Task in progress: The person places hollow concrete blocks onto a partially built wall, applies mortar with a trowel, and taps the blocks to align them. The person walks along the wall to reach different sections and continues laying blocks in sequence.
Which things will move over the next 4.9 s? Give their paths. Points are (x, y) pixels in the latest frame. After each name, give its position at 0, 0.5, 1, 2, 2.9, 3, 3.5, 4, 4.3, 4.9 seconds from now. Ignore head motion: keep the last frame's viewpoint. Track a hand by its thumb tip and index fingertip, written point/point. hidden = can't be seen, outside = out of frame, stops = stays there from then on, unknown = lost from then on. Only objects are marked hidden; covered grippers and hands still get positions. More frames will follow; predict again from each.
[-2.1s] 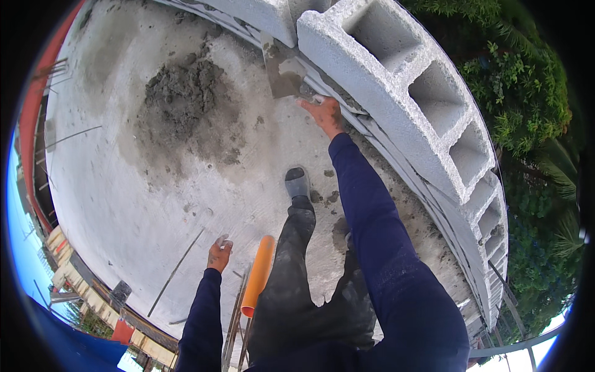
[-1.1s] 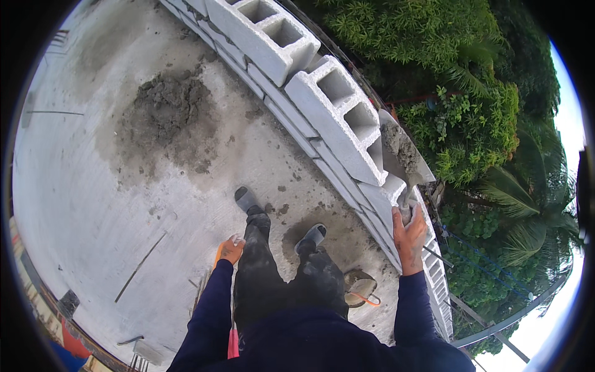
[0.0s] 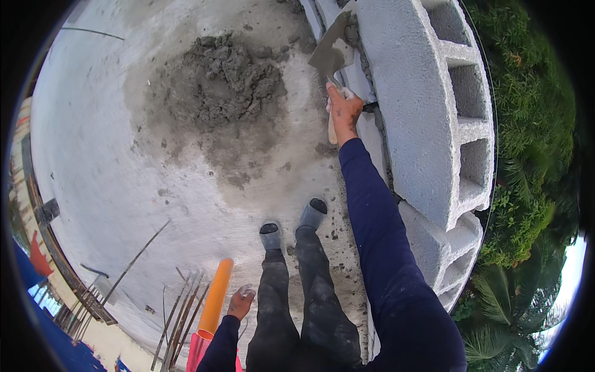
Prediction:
metal masonry trowel with wooden handle: (331, 56) (366, 207) (541, 211) outside (359, 154) (379, 189) (459, 201) (472, 226) (472, 265) (462, 322)
left hand: (252, 293)/(250, 286) (225, 280)/(222, 272) (220, 255)/(219, 245) (189, 226)/(192, 222) (150, 200)/(154, 195) (151, 200)/(155, 194) (171, 171)/(176, 163) (228, 210)/(227, 197) (260, 192)/(259, 177) (235, 200)/(235, 190)
right hand: (329, 86)/(331, 96) (361, 238)/(371, 240) (477, 282)/(489, 271) outside (351, 195)/(367, 202) (368, 254)/(380, 255) (430, 271)/(438, 276) (442, 295)/(451, 289) (438, 313)/(450, 307) (452, 343)/(453, 345)

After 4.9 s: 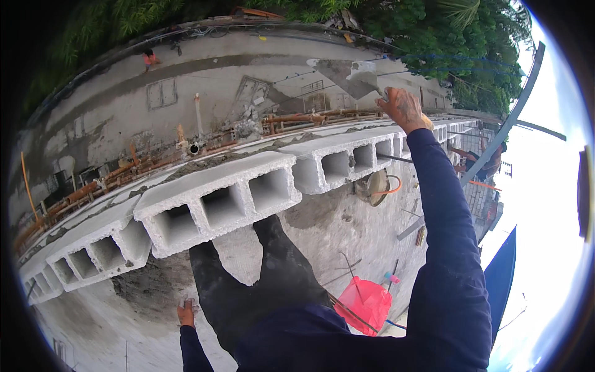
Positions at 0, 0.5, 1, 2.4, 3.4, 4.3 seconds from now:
metal masonry trowel with wooden handle: (353, 79) (384, 106) (375, 120) (201, 153) (239, 194) (78, 190)
left hand: (189, 301)/(187, 296) (232, 313)/(230, 310) (226, 327)/(224, 328) (225, 322)/(225, 319) (217, 310)/(216, 305) (207, 332)/(210, 329)
right hand: (381, 102)/(389, 97) (394, 105)/(395, 108) (388, 114)/(389, 116) (218, 137)/(220, 133) (285, 211)/(289, 203) (92, 187)/(97, 175)

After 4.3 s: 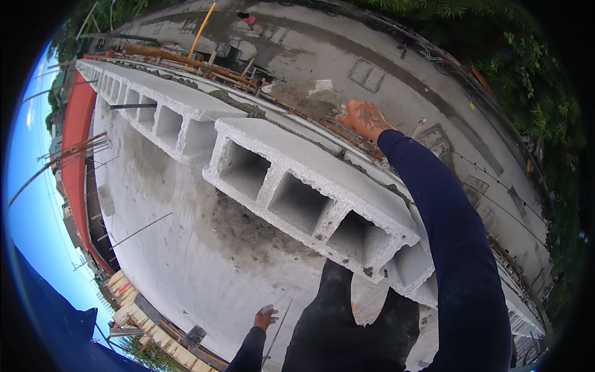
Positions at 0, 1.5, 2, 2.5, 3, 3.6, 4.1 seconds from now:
metal masonry trowel with wooden handle: (316, 100) (476, 238) (465, 286) (478, 323) (544, 328) (546, 323) (534, 305)
left hand: (272, 308)/(273, 306) (310, 304)/(309, 296) (297, 275)/(298, 267) (288, 255)/(286, 247) (339, 310)/(337, 301) (348, 301)/(342, 295) (367, 357)/(361, 357)
right hand: (339, 118)/(351, 114) (502, 257)/(505, 244) (452, 329)/(462, 324) (465, 350)/(472, 348) (527, 352)/(531, 351) (539, 337)/(539, 338) (536, 309)/(536, 310)

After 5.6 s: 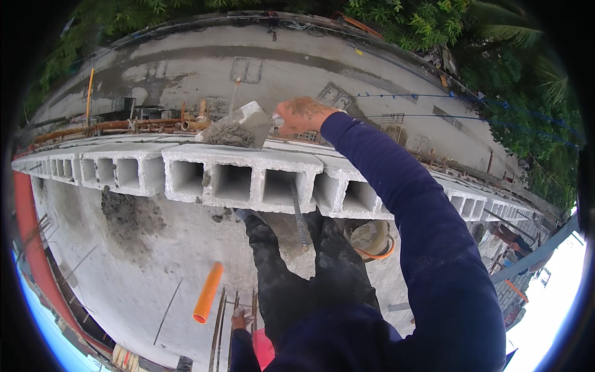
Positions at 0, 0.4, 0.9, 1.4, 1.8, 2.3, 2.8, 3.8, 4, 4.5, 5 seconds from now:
metal masonry trowel with wooden handle: (244, 127) (395, 194) (371, 220) (432, 170) (448, 95) (94, 116) (131, 104) (104, 127) (96, 128) (71, 137) (62, 136)
left hand: (242, 308)/(242, 306) (249, 303)/(250, 299) (240, 294)/(239, 290) (250, 292)/(247, 290) (247, 299)/(246, 296) (163, 301)/(164, 296) (94, 279)/(96, 275) (133, 319)/(136, 317) (119, 309)/(125, 310) (69, 274)/(74, 276) (61, 255)/(65, 254)
right hand: (287, 128)/(290, 120) (411, 231)/(422, 221) (395, 252)/(403, 242) (429, 219)/(429, 216) (462, 185)/(476, 163) (114, 162)/(133, 141) (137, 112)/(144, 102) (104, 124)/(108, 119) (95, 123)/(99, 119) (70, 134)/(74, 132) (61, 135)/(63, 132)

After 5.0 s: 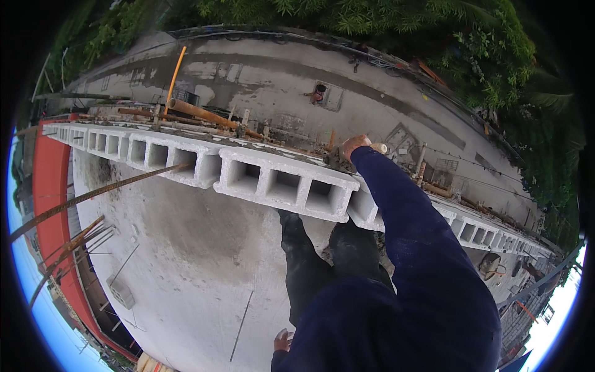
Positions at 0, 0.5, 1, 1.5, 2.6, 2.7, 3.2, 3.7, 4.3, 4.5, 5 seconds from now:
metal masonry trowel with wooden handle: (339, 152) (270, 137) (220, 132) (301, 185) (369, 226) (364, 214) (253, 182) (193, 171) (131, 195) (146, 161) (158, 173)
left hand: (286, 332)/(284, 328) (219, 309)/(220, 307) (214, 295)/(214, 292) (240, 295)/(239, 289) (144, 292)/(144, 289) (149, 299)/(150, 298) (132, 276)/(134, 274) (128, 270)/(131, 270) (143, 256)/(146, 253) (146, 253)/(150, 250) (159, 269)/(163, 266)
right hand: (350, 152)/(350, 148) (281, 139)/(281, 134) (272, 147)/(272, 135) (333, 227)/(339, 217) (340, 215)/(342, 217) (335, 202)/(338, 205) (223, 176)/(235, 183) (168, 165)/(180, 171) (127, 229)/(131, 228) (143, 191)/(148, 192) (158, 196)/(166, 189)

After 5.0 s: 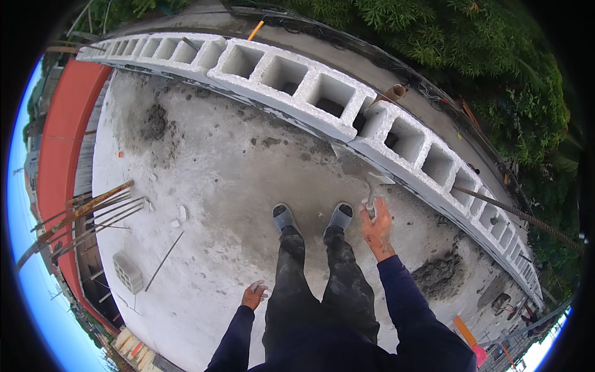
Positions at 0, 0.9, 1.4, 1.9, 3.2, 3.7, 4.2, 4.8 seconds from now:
metal masonry trowel with wooden handle: (363, 169) (341, 169) (397, 217) (361, 104) (253, 113) (243, 122) (179, 41) (147, 97)
left hand: (263, 287)/(263, 281) (274, 281)/(272, 276) (271, 272)/(269, 264) (220, 246)/(222, 241) (208, 247)/(212, 246) (202, 229)/(205, 227) (160, 213)/(164, 210) (155, 210)/(161, 209)
right hand: (358, 202)/(369, 195) (354, 181)/(361, 175) (418, 241)/(425, 238) (377, 161)/(395, 158) (263, 131)/(277, 129) (255, 152)/(277, 142) (183, 71)/(192, 58) (148, 109)/(163, 100)

